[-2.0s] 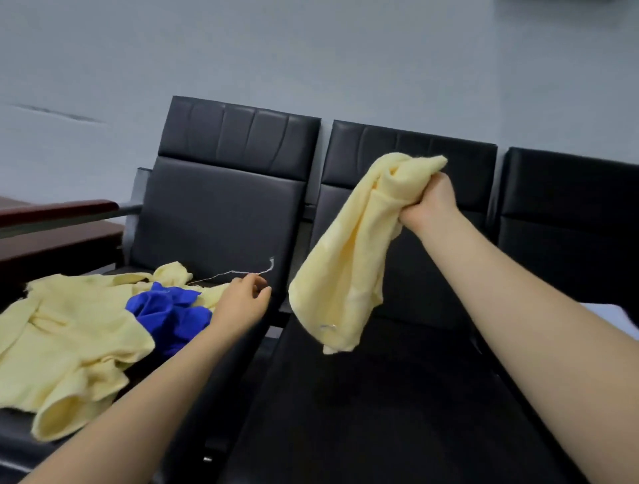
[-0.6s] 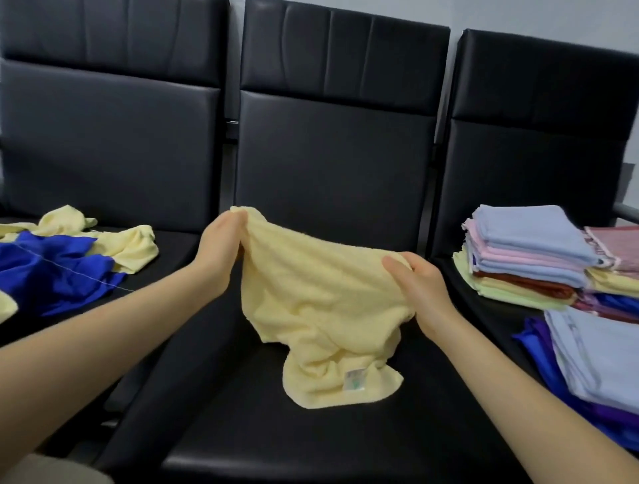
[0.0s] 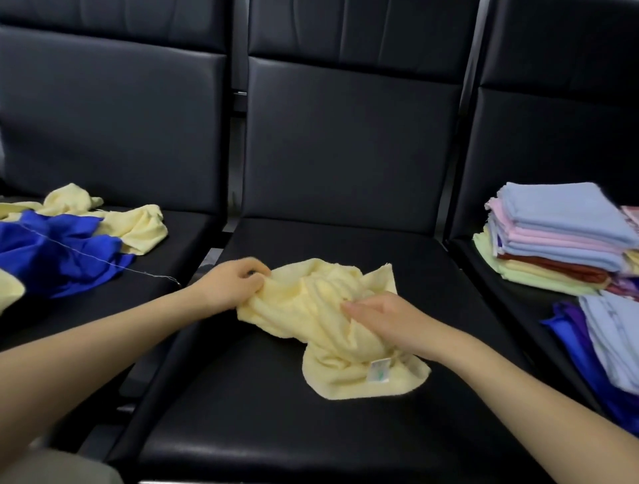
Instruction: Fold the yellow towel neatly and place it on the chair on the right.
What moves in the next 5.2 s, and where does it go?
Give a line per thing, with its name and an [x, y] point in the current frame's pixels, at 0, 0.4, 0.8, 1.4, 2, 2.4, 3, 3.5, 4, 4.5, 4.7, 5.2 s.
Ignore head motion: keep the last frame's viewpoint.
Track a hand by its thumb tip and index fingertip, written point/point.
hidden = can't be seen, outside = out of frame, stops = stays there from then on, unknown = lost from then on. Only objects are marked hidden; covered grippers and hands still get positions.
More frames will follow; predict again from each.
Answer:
yellow towel: [329, 324] [331, 333] [339, 330] [349, 336] [351, 324] [352, 335] [351, 324] [340, 312] [347, 311] [338, 297] [344, 289] [347, 295]
left hand: [260, 273]/[273, 275] [286, 282]/[277, 290] [289, 263]/[289, 277] [275, 267]/[275, 282] [284, 222]/[289, 234] [278, 268]/[283, 271] [275, 238]/[277, 243] [262, 232]/[271, 226] [294, 249]/[298, 251] [289, 349]/[297, 334] [305, 305]/[305, 317] [340, 374]/[338, 340]
right hand: [340, 299]/[362, 329] [332, 297]/[347, 297] [372, 271]/[368, 272] [418, 291]/[412, 291] [448, 239]/[438, 242] [429, 279]/[427, 304] [422, 232]/[421, 238] [400, 249]/[406, 250] [415, 259]/[416, 253] [381, 379]/[372, 372] [408, 311]/[395, 315] [412, 294]/[407, 297]

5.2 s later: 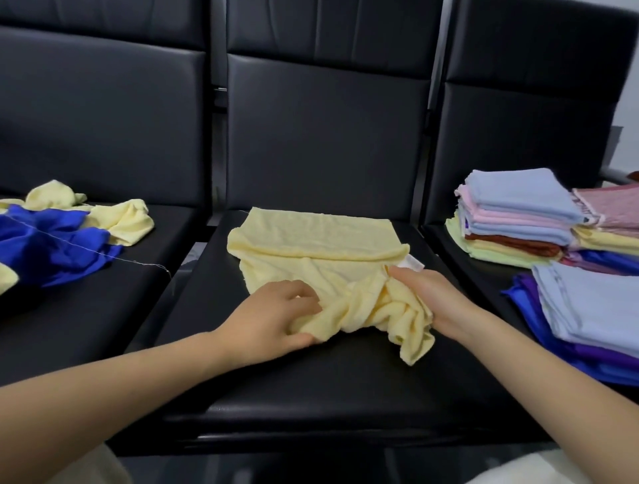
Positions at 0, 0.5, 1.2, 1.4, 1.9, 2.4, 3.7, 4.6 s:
yellow towel: [327, 274] [332, 295] [338, 301] [337, 303] [336, 305] [334, 304] [326, 332] [324, 340]
left hand: [321, 338]/[319, 312] [258, 263]/[263, 264] [281, 256]/[267, 281] [263, 249]/[269, 267] [289, 288]/[271, 289] [244, 227]/[225, 244] [256, 239]/[246, 254] [263, 252]/[260, 254]
right hand: [384, 269]/[381, 273] [382, 286]/[385, 294] [395, 274]/[396, 282] [400, 278]/[397, 287] [395, 272]/[392, 282] [391, 244]/[394, 259] [402, 246]/[402, 257] [401, 266]/[402, 270]

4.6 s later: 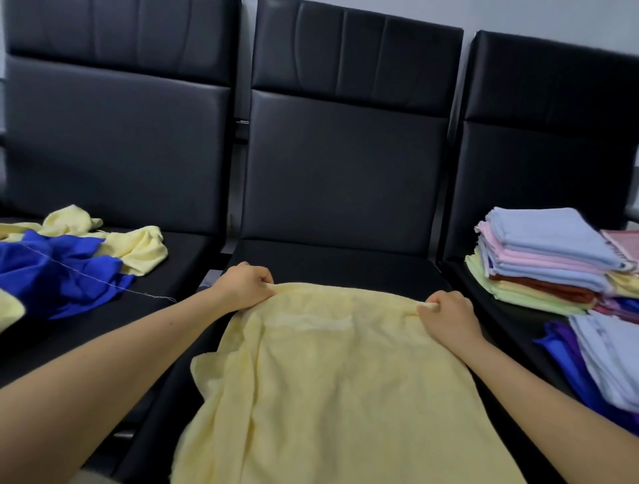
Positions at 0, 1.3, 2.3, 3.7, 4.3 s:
yellow towel: [339, 384] [375, 197] [339, 349] [337, 350] [331, 353]
left hand: [278, 286]/[275, 287] outside [258, 241]/[266, 234] [206, 403]/[185, 419] [192, 366]/[202, 363]
right hand: [423, 306]/[425, 310] [547, 81]/[518, 112] [425, 256]/[425, 251] [342, 401]/[327, 393] [333, 409]/[325, 400]

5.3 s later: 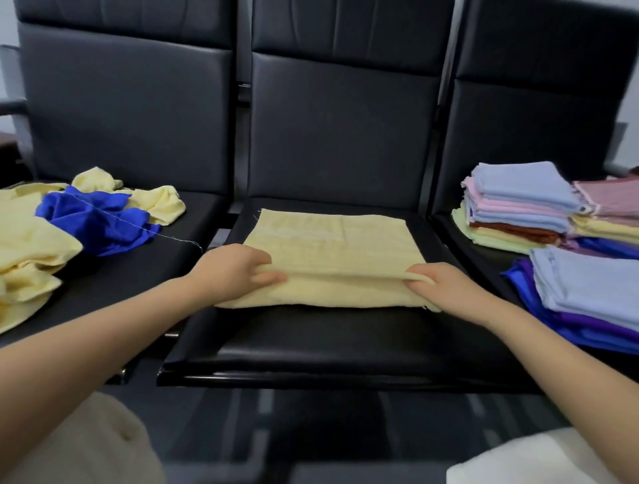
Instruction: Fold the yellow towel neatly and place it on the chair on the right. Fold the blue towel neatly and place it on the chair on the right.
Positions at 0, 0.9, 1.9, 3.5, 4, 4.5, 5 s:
yellow towel: [334, 261] [343, 264] [339, 245] [270, 251] [358, 227] [612, 203] [638, 277]
left hand: [285, 270]/[250, 276] [274, 233]/[276, 239] [291, 233]/[292, 218] [260, 239]/[249, 237] [327, 196]/[337, 213] [533, 190]/[535, 186] [547, 260]/[537, 277]
right hand: [404, 281]/[406, 295] [418, 247]/[413, 251] [395, 234]/[401, 240] [301, 248]/[316, 261] [385, 222]/[380, 227] [638, 179]/[636, 176] outside

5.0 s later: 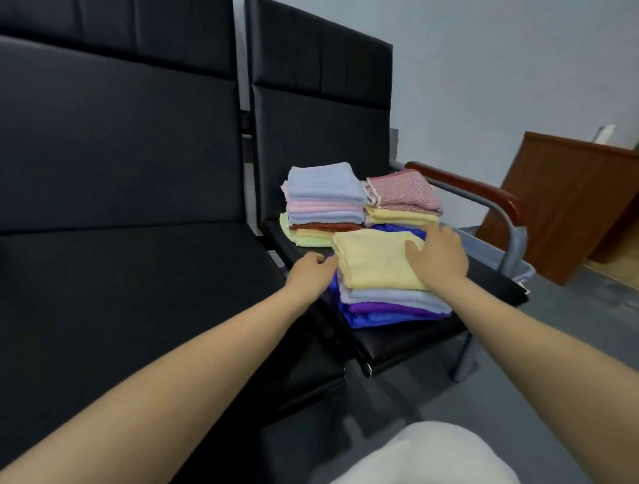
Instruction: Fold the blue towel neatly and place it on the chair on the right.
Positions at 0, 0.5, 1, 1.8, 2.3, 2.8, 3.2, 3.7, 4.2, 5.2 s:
blue towel: outside outside outside outside outside outside outside [74, 287] [69, 269] [109, 343]
left hand: [335, 253]/[331, 270] [47, 242]/[53, 233] outside outside outside outside outside [4, 228]/[27, 246] [80, 264]/[80, 286] [95, 322]/[86, 324]
right hand: [408, 240]/[423, 233] [151, 266]/[144, 276] outside outside outside outside [14, 164]/[17, 196] [150, 224]/[141, 243] [156, 191]/[140, 210] [160, 326]/[172, 317]

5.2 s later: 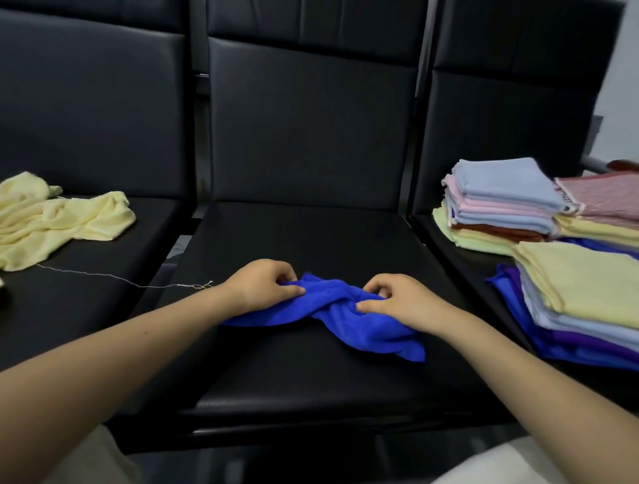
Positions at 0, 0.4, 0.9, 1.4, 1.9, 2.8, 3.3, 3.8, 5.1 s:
blue towel: [329, 310] [319, 299] [304, 252] [339, 211] [327, 318] [322, 302] [314, 292] [313, 282] [333, 288]
left hand: [305, 287]/[296, 287] [300, 249]/[292, 254] [234, 149]/[233, 157] [245, 71]/[276, 90] [255, 218]/[254, 207] [291, 249]/[294, 246] [333, 346]/[333, 336] [334, 304]/[315, 304] [350, 318]/[320, 304]
right hand: [353, 303]/[361, 297] [334, 287]/[336, 284] [347, 253]/[347, 255] [469, 131]/[439, 139] [399, 227]/[387, 232] [386, 254]/[387, 242] [383, 361]/[386, 351] [376, 289]/[379, 298] [434, 254]/[419, 257]

